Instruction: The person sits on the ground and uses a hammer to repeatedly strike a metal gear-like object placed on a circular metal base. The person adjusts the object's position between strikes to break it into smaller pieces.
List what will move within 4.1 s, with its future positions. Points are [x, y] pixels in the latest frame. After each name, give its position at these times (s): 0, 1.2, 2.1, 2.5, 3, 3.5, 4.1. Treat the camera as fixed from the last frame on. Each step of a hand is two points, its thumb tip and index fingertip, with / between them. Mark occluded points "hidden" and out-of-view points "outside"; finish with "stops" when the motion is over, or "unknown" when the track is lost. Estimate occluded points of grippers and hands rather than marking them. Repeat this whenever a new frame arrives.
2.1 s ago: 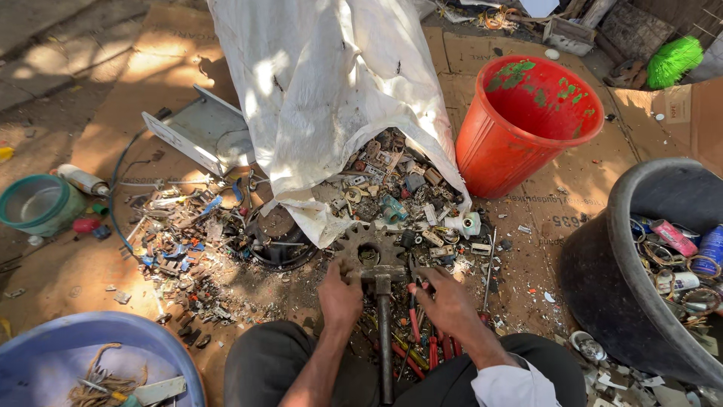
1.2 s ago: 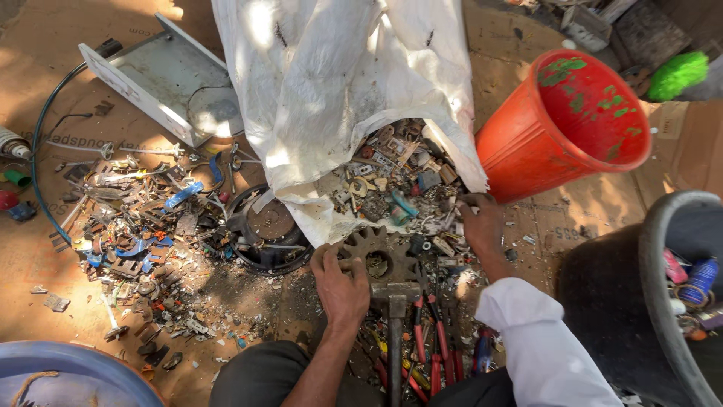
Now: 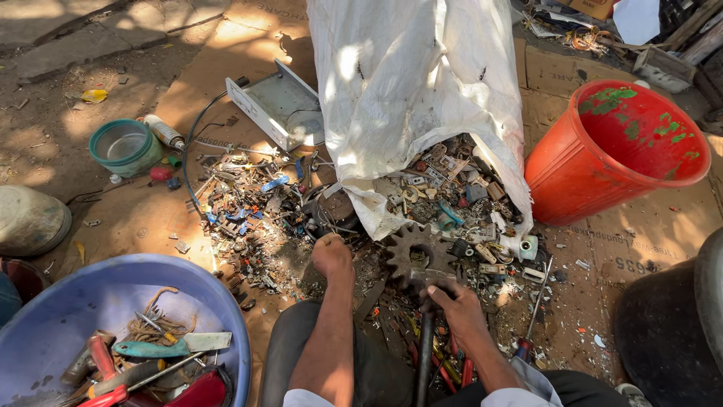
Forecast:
metal hammer: [428, 317] [435, 315] [431, 313] [431, 313] [431, 313] [437, 307] [430, 274]
thin bent metal rod: [330, 227] [384, 268] [448, 286] [459, 283] [405, 256] [395, 263] [393, 258]
left hand: [334, 236]/[336, 236] [383, 259]/[390, 257] [453, 311]/[454, 309] [431, 303]/[429, 300] [385, 277]/[385, 276] [370, 275]/[367, 275] [371, 270]/[367, 272]
right hand: [432, 290]/[427, 287] [442, 285]/[441, 269] [461, 269]/[457, 270] [499, 253]/[499, 244] [453, 277]/[461, 270] [428, 295]/[431, 305] [424, 279]/[435, 269]

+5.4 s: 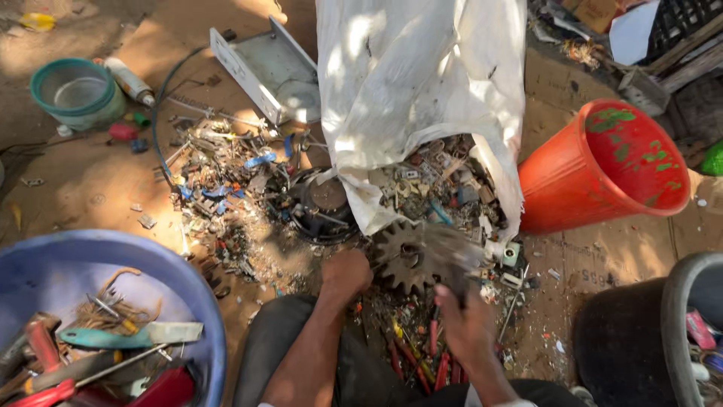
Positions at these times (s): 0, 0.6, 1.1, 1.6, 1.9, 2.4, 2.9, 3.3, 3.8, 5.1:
metal hammer: [458, 280] [466, 280] [432, 277] [414, 281] [487, 274] [434, 273] [416, 281] [550, 303] [438, 286] [414, 279]
thin bent metal rod: [385, 258] [390, 263] [386, 260] [383, 256] [389, 258] [386, 259] [382, 260] [389, 257] hidden [399, 231]
left hand: [360, 276]/[356, 273] [366, 274]/[360, 273] [369, 272]/[363, 270] [367, 273]/[363, 268] [364, 273]/[359, 273] [362, 275]/[357, 278] [359, 278]/[352, 274] [363, 273]/[358, 270] [374, 274]/[369, 275] [404, 232]/[396, 218]
right hand: [448, 293]/[454, 291] [459, 295]/[454, 307] [425, 293]/[428, 311] [436, 289]/[432, 296] [483, 300]/[471, 301] [428, 295]/[433, 313] [420, 296]/[422, 298] [504, 323]/[488, 311] [437, 300]/[432, 312] [411, 294]/[418, 304]

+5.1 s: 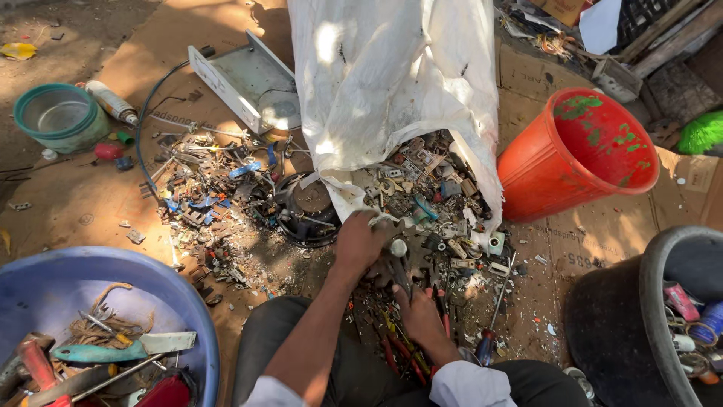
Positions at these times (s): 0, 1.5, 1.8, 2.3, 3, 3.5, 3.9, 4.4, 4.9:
metal hammer: [400, 272] [394, 261] [470, 261] [417, 261] [454, 250] [418, 267] [522, 310] [416, 288] [413, 294]
thin bent metal rod: [382, 227] [360, 242] [371, 249] [363, 249] [371, 248] [364, 244] [366, 245] [342, 242] [396, 327]
left hand: [386, 228]/[378, 215] [344, 246]/[341, 248] [347, 245]/[342, 251] [342, 247]/[339, 249] [341, 246]/[337, 250] [341, 240]/[336, 245] [339, 243]/[335, 246] [347, 246]/[346, 244] [403, 331]/[402, 323]
right hand: [398, 288]/[407, 297] [398, 275]/[403, 282] [451, 291]/[437, 287] [420, 279]/[415, 295] [457, 283]/[442, 286] [414, 282]/[410, 301] [455, 293]/[437, 279] [405, 295]/[409, 304] [407, 332]/[402, 327]

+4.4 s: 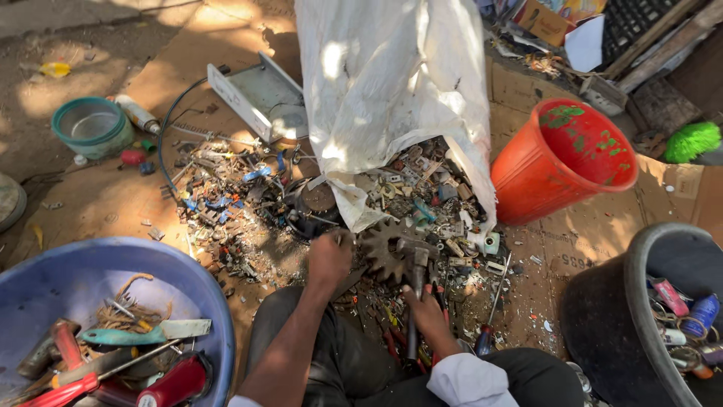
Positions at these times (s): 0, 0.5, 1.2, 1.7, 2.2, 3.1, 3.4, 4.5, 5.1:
thin bent metal rod: [346, 236] [396, 310] [422, 358] [392, 298] [382, 308] [433, 325] [417, 311] [402, 307] [396, 306]
left hand: [350, 239]/[350, 239] [402, 312]/[401, 305] [409, 348]/[424, 348] [358, 289]/[359, 287] [343, 314]/[340, 306] [425, 336]/[430, 337] [415, 324]/[417, 318] [403, 321]/[404, 308] [387, 319]/[384, 317]
right hand: [405, 288]/[410, 299] [407, 317]/[402, 313] [407, 319]/[405, 326] [498, 297]/[486, 294] [437, 289]/[441, 267] [454, 320]/[460, 309] [429, 316]/[427, 310] [407, 312]/[405, 305] [416, 319]/[406, 307]

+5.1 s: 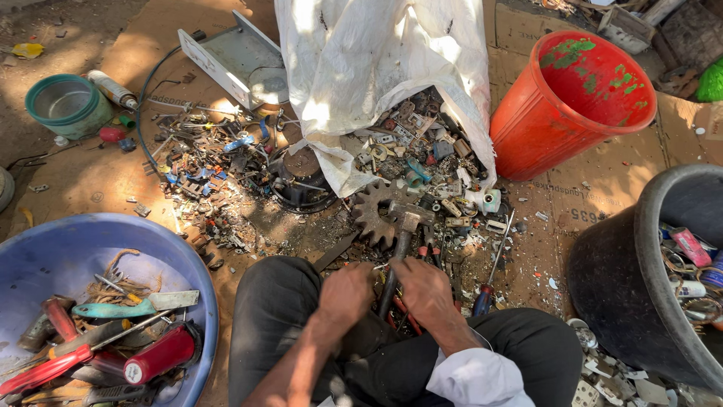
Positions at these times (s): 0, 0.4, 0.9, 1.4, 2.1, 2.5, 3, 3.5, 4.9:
metal hammer: [401, 248] [401, 248] [401, 248] [400, 248] [390, 243] [411, 243] [435, 242] [416, 245] [411, 259]
thin bent metal rod: [381, 266] [387, 293] [387, 275] [362, 233] [360, 229] [364, 225] [370, 221] [364, 214] [395, 254]
left hand: [371, 279]/[368, 277] [380, 296]/[380, 313] [377, 284]/[378, 288] [363, 241]/[361, 246] [358, 237]/[354, 243] [358, 238]/[354, 243] [357, 238]/[351, 243] [361, 227]/[357, 233] [366, 264]/[361, 264]
right hand: [401, 278]/[392, 267] [394, 303]/[387, 307] [400, 276]/[396, 270] [388, 251]/[391, 254] [392, 257]/[400, 254] [396, 252]/[407, 247] [409, 248]/[414, 240] [407, 247]/[410, 254] [401, 257]/[395, 243]

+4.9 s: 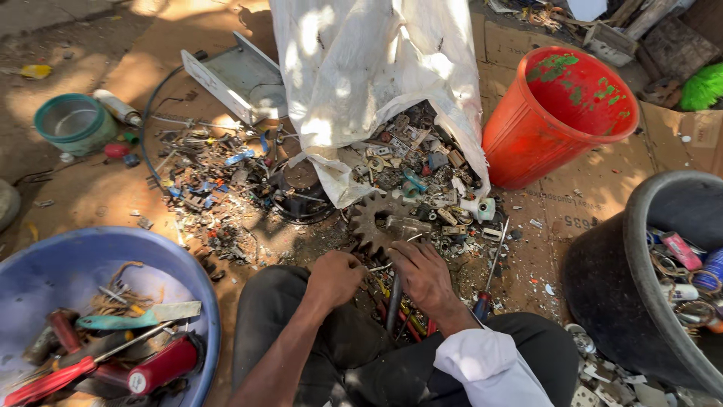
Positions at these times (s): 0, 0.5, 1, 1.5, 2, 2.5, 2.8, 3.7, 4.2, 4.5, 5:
metal hammer: [399, 268] [399, 268] [399, 268] [399, 268] [399, 268] [399, 268] [399, 268] [399, 268] [399, 268] [406, 264] [404, 236]
thin bent metal rod: [391, 260] [391, 277] [402, 294] [397, 295] [398, 296] [395, 296] [393, 294] [394, 285] [367, 264] [374, 236] [369, 226]
left hand: [363, 270]/[359, 270] [377, 284]/[376, 282] [376, 306]/[388, 290] [375, 303]/[386, 289] [380, 301]/[384, 289] [377, 300]/[382, 288] [376, 297]/[380, 287] [389, 295]/[388, 284] [366, 263]/[365, 263] [358, 241]/[358, 243] [355, 236]/[358, 242]
right hand: [396, 263]/[390, 249] [398, 285]/[393, 277] [410, 297]/[404, 287] [407, 301]/[403, 291] [406, 304]/[403, 294] [406, 305]/[402, 296] [403, 302]/[399, 292] [410, 284]/[405, 280] [429, 272]/[431, 264] [400, 270]/[409, 271] [397, 259]/[407, 253]

